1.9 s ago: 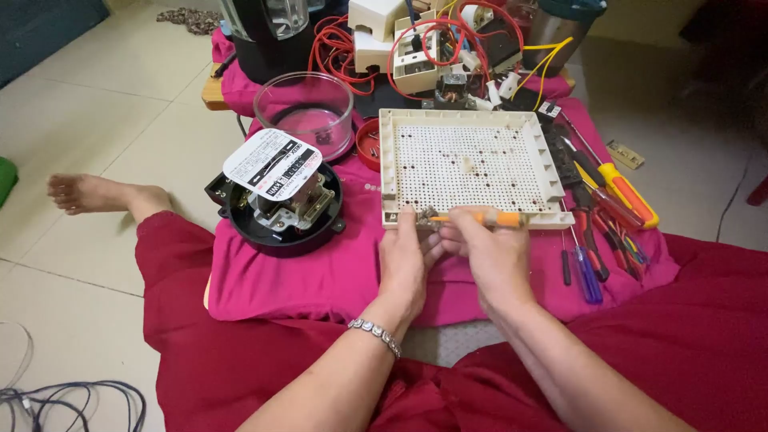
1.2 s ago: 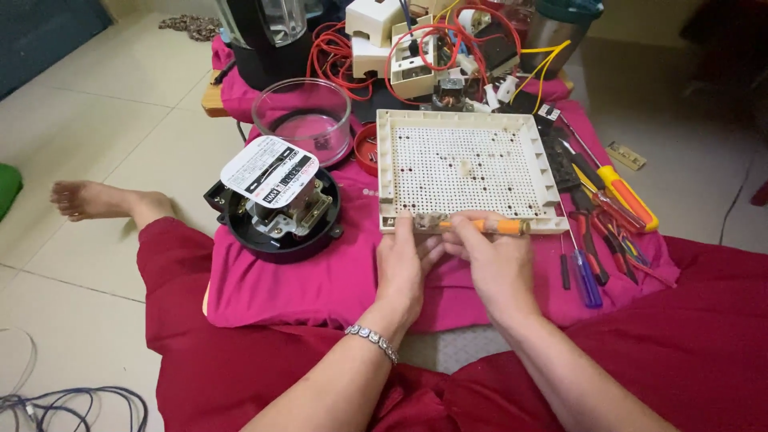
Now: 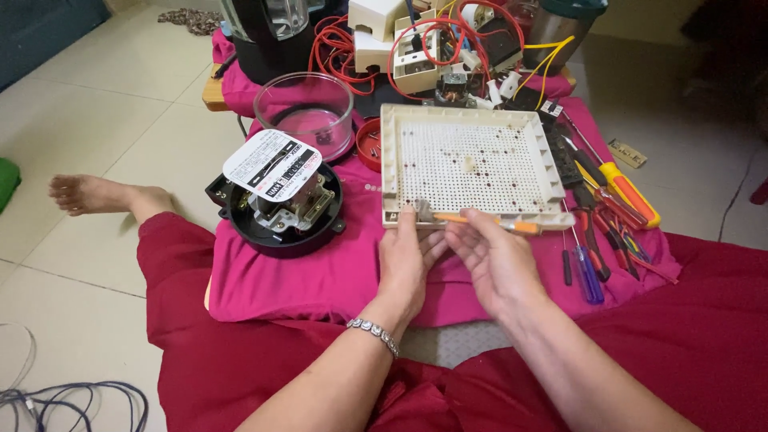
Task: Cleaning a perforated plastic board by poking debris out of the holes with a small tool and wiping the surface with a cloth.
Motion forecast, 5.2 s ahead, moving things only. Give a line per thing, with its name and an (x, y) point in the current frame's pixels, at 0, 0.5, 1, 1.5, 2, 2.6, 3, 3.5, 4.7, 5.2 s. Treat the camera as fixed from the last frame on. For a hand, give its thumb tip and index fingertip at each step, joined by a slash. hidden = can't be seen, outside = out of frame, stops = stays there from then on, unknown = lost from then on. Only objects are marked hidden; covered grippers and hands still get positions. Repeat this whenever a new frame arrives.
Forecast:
orange-handled small brush: (486, 222) (511, 197) (488, 215) (479, 225) (454, 266) (461, 266) (469, 251) (515, 201) (513, 205) (516, 184)
small gray wiping wad: (422, 211) (441, 211) (430, 217) (429, 219) (439, 213) (445, 210) (449, 213) stops
right hand: (468, 213)/(463, 211) (481, 204)/(477, 200) (462, 219)/(454, 214) (454, 226)/(449, 218) (444, 248)/(431, 237) (444, 248)/(432, 233) (447, 241)/(442, 230) (488, 200)/(488, 205) (490, 204)/(487, 206) (487, 185)/(482, 192)

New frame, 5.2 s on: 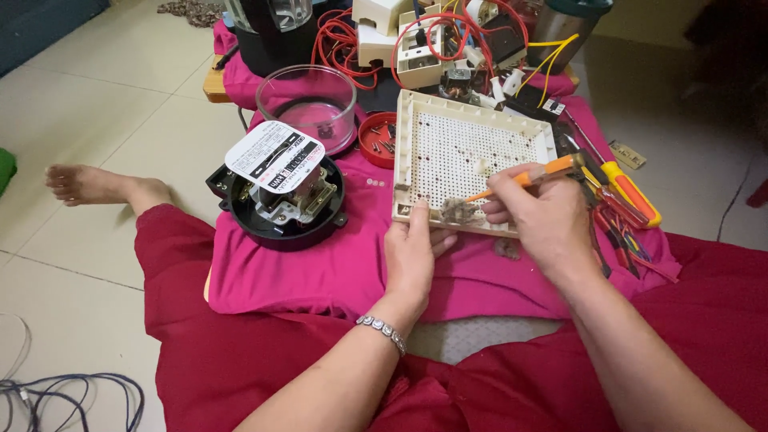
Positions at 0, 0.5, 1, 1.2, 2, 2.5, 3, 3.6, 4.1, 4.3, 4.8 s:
orange-handled small brush: (523, 179) (513, 180) (484, 196) (482, 192) (500, 182) (502, 181) (509, 211) (501, 210) (496, 205) (496, 231) (496, 212)
small gray wiping wad: (457, 211) (453, 213) (443, 213) stops
right hand: (494, 180)/(489, 187) (484, 188)/(479, 191) (460, 203)/(461, 203) (455, 198)/(456, 201) (480, 189)/(472, 192) (480, 186)/(473, 186) (480, 211)/(472, 205) (474, 217)/(470, 207) (472, 214)/(465, 208) (465, 233)/(461, 223) (467, 215)/(463, 206)

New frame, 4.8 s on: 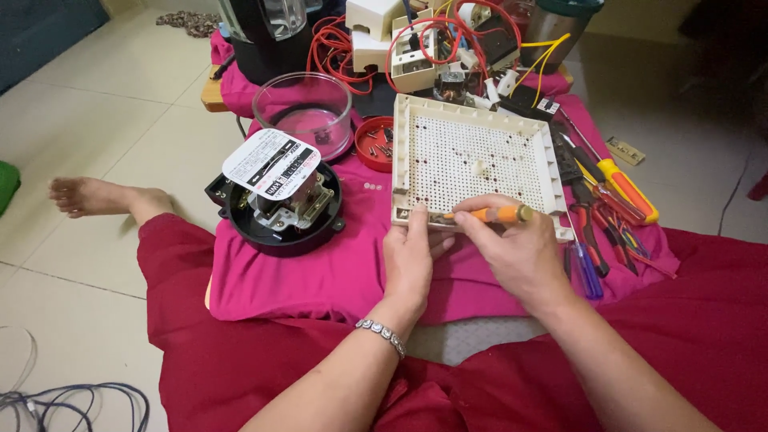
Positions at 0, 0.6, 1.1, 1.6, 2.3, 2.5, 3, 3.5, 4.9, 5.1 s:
orange-handled small brush: (488, 215) (480, 224) (494, 179) (485, 178) (489, 182) (494, 196) (485, 222) (524, 212) (541, 196) (522, 203)
small gray wiping wad: (437, 217) (439, 217) (451, 219) (446, 217) (446, 219) (441, 223) (441, 219) (446, 216) (467, 216) (459, 220)
left hand: (418, 206)/(432, 214) (418, 205)/(431, 215) (421, 206)/(439, 218) (422, 206)/(437, 218) (420, 205)/(436, 218) (419, 207)/(432, 216) (420, 207)/(436, 219) (416, 205)/(427, 212) (403, 194)/(423, 199) (412, 198)/(422, 197)
right hand: (460, 219)/(456, 210) (459, 223)/(453, 217) (469, 187)/(466, 193) (457, 193)/(452, 193) (466, 196)/(457, 199) (468, 206)/(458, 206) (456, 226)/(455, 219) (504, 204)/(497, 203) (511, 194)/(506, 192) (495, 206)/(490, 208)

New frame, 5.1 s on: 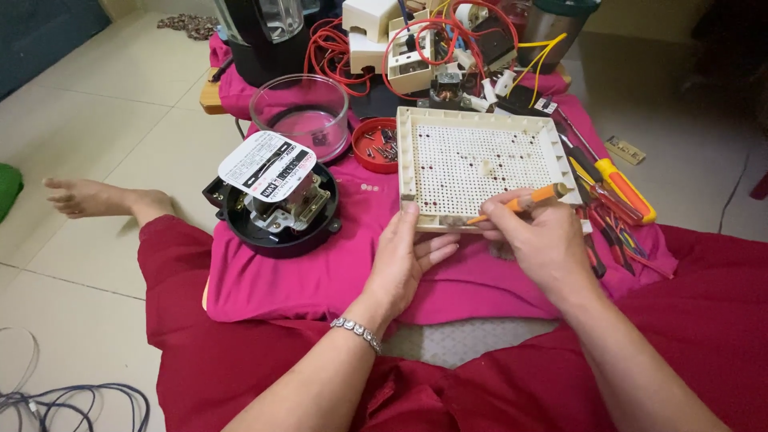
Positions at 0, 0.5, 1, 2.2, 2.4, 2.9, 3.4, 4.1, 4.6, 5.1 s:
orange-handled small brush: (518, 204) (512, 202) (494, 209) (508, 179) (510, 176) (493, 199) (496, 200) (501, 188) (509, 198) (515, 199)
small gray wiping wad: (455, 221) (449, 214) (447, 223) (450, 220) (450, 220) (449, 222) (446, 225) (448, 226) (450, 227) (441, 209)
right hand: (491, 207)/(486, 209) (485, 205)/(478, 201) (469, 216)/(465, 213) (486, 194)/(481, 201) (484, 187)/(482, 193) (474, 210)/(469, 212) (477, 215)/(471, 217) (469, 207)/(469, 212) (487, 201)/(484, 209) (500, 185)/(490, 191)

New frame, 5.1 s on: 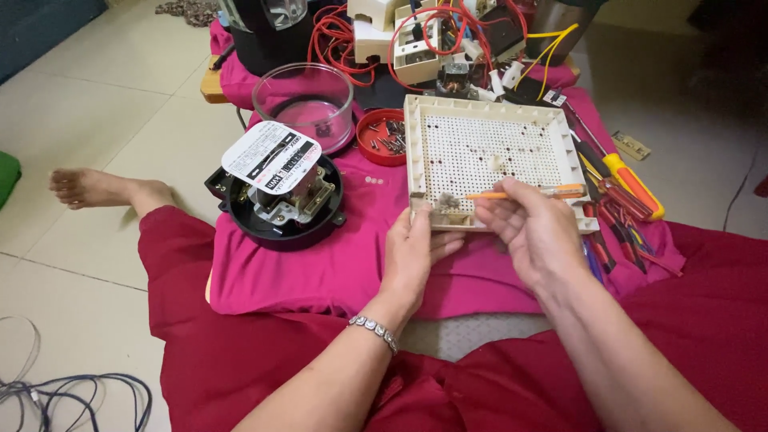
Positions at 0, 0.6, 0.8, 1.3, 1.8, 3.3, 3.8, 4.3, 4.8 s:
orange-handled small brush: (524, 193) (523, 191) (502, 199) (500, 195) (507, 194) (472, 185) (496, 206) (485, 231) (485, 213)
small gray wiping wad: (448, 203) (442, 203) (433, 213) (434, 213) (437, 216) (433, 220) (433, 216) (432, 222) (436, 215)
left hand: (422, 203)/(427, 199) (406, 195)/(425, 201) (406, 196)/(424, 201) (396, 193)/(427, 200) (410, 195)/(429, 200) (416, 201)/(436, 213) (412, 201)/(429, 206) (416, 199)/(433, 212) (417, 198)/(432, 205)
right hand: (509, 179)/(498, 185) (509, 178)/(499, 184) (476, 200)/(472, 203) (469, 197)/(461, 199) (479, 193)/(469, 198) (438, 198)/(435, 198) (466, 210)/(459, 203) (455, 237)/(442, 226) (456, 220)/(457, 216)

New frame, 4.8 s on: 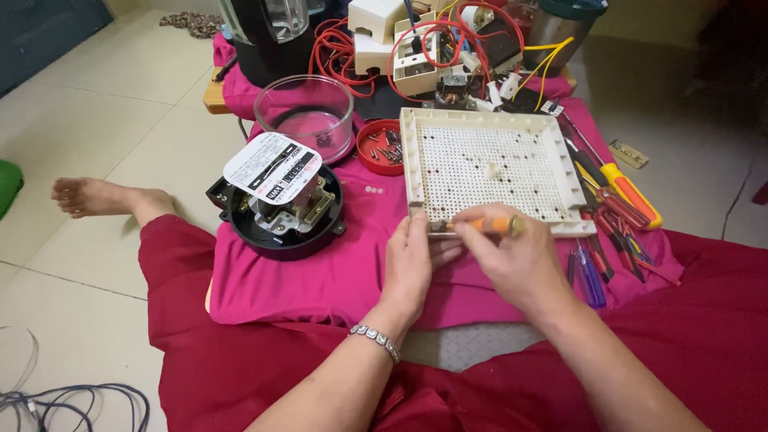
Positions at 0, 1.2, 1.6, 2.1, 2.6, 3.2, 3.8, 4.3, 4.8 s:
orange-handled small brush: (485, 224) (473, 172) (463, 176) (476, 205) (488, 211) (488, 215) (524, 188) (536, 192) (492, 205)
small gray wiping wad: (437, 226) (438, 226) (435, 226) (430, 230) (435, 229) (435, 231) (447, 226) (459, 227) (471, 218)
right hand: (457, 231)/(457, 227) (446, 191)/(439, 199) (444, 192)/(438, 200) (451, 217)/(441, 215) (461, 213)/(452, 209) (460, 216)/(453, 213) (498, 195)/(491, 196) (504, 199)/(496, 198) (470, 222)/(479, 222)

